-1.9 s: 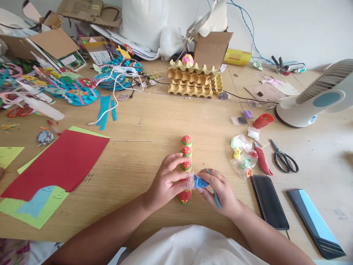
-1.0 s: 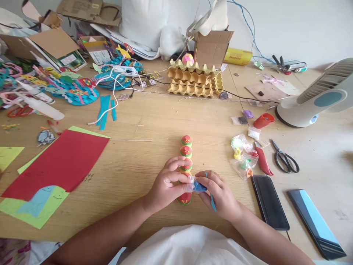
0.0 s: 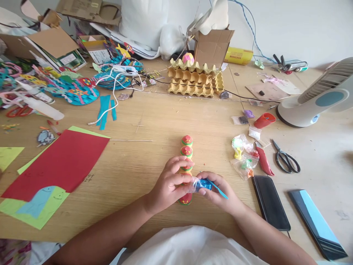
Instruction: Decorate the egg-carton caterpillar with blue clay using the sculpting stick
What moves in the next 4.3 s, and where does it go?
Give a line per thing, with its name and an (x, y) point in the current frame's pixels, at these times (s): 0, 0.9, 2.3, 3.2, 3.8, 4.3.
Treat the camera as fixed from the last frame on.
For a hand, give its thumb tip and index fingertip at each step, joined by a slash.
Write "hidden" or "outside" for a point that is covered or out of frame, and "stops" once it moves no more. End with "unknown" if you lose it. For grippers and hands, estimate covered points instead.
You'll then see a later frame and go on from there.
small plastic bag of blue clay: (201, 185) (202, 180) (200, 187) (221, 169) stops
blue sculpting stick: (217, 188) (219, 189) (220, 191) (224, 191) (222, 185) (220, 184)
left hand: (194, 185)/(197, 182) (192, 183)/(189, 169) (194, 184)/(191, 172) (170, 161)/(193, 167) (172, 166)/(199, 175) (184, 171)/(189, 171)
right hand: (200, 190)/(196, 181) (201, 185)/(199, 180) (202, 184)/(198, 185) (205, 180)/(207, 170) (198, 176)/(197, 174) (205, 170)/(201, 178)

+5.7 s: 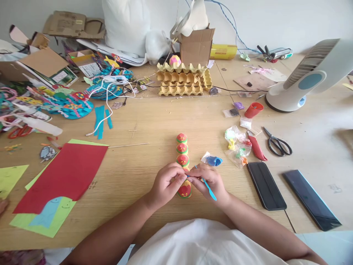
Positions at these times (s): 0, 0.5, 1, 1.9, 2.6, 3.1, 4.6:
blue sculpting stick: (207, 186) (211, 182) (211, 181) (210, 184) (216, 173) (216, 177) (210, 166)
small piece of blue clay: (186, 175) (189, 172) (191, 169) (189, 174) (192, 174) (193, 173) hidden
left hand: (185, 174)/(186, 180) (169, 162)/(186, 168) (173, 168)/(189, 169) (186, 176)/(189, 177) (181, 172)/(187, 168) (185, 175)/(189, 171) (174, 157)/(175, 155)
right hand: (188, 179)/(185, 177) (193, 171)/(192, 176) (191, 171)/(191, 175) (192, 174)/(189, 183) (198, 167)/(202, 178) (194, 169)/(195, 180) (194, 161)/(194, 165)

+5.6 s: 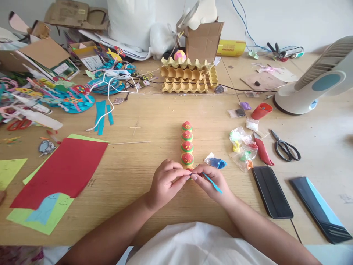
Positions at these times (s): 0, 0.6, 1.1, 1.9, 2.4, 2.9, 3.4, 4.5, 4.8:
blue sculpting stick: (212, 183) (214, 179) (213, 187) (219, 181) (217, 191) (214, 183) stops
right hand: (191, 177)/(190, 179) (193, 173)/(192, 176) (191, 178)/(191, 186) (197, 170)/(197, 184) (196, 177)/(198, 192) (191, 177)/(191, 182) (191, 178)/(193, 185) stops

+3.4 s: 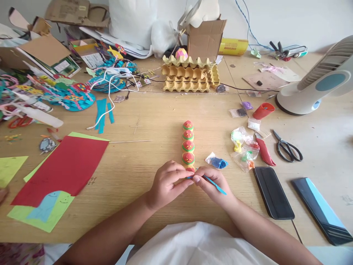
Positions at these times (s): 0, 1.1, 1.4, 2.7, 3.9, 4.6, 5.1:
blue sculpting stick: (215, 185) (216, 182) (216, 184) (215, 183) (215, 180) stops
left hand: (192, 180)/(194, 175) (191, 179)/(194, 171) (191, 178)/(193, 174) (189, 177)/(191, 177) (190, 176)/(191, 171) (188, 174)/(192, 172) (185, 169)/(187, 164)
right hand: (192, 178)/(194, 185) (193, 175)/(195, 182) (193, 176)/(195, 184) (194, 178)/(191, 178) (195, 174)/(195, 178) (196, 172)/(194, 177) (193, 171)/(194, 175)

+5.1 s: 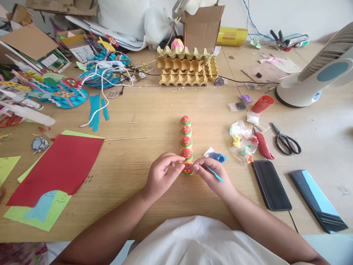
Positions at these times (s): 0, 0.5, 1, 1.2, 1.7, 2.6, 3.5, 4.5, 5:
left hand: (183, 164)/(185, 160) (188, 166)/(189, 165) (186, 164)/(186, 165) (187, 166)/(187, 165) (185, 165)/(185, 167) (184, 165)/(183, 168) (184, 163)/(184, 164) stops

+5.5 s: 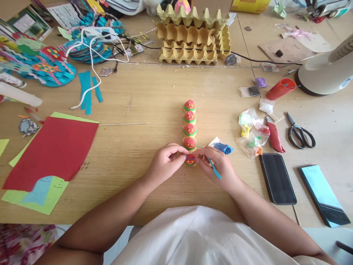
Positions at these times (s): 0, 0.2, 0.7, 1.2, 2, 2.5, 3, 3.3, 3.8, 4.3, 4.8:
blue sculpting stick: (214, 168) (214, 167) (213, 168) (211, 169) (220, 160) (212, 177) (212, 178) (220, 166) (217, 175) (222, 175) (219, 177)
small piece of blue clay: (189, 156) (189, 156) (191, 158) (192, 158) (199, 152) (196, 156) (193, 161) (185, 158) (193, 165) stops
left hand: (185, 155)/(189, 155) (185, 155)/(188, 155) (187, 157)/(188, 158) (188, 157)/(190, 157) (187, 154)/(190, 152) (193, 163)/(194, 160) (191, 161)/(191, 162) (183, 154)/(183, 157) (186, 164)/(187, 164) (197, 185)/(196, 162) (192, 166)/(192, 165)
right hand: (197, 158)/(190, 156) (197, 157)/(190, 156) (195, 159)/(190, 159) (190, 161)/(189, 161) (196, 156)/(198, 156) (193, 166)/(191, 166) (194, 164)/(190, 162) (198, 161)/(196, 155) (192, 171)/(194, 170) (200, 163)/(201, 169) (198, 167)/(196, 173)

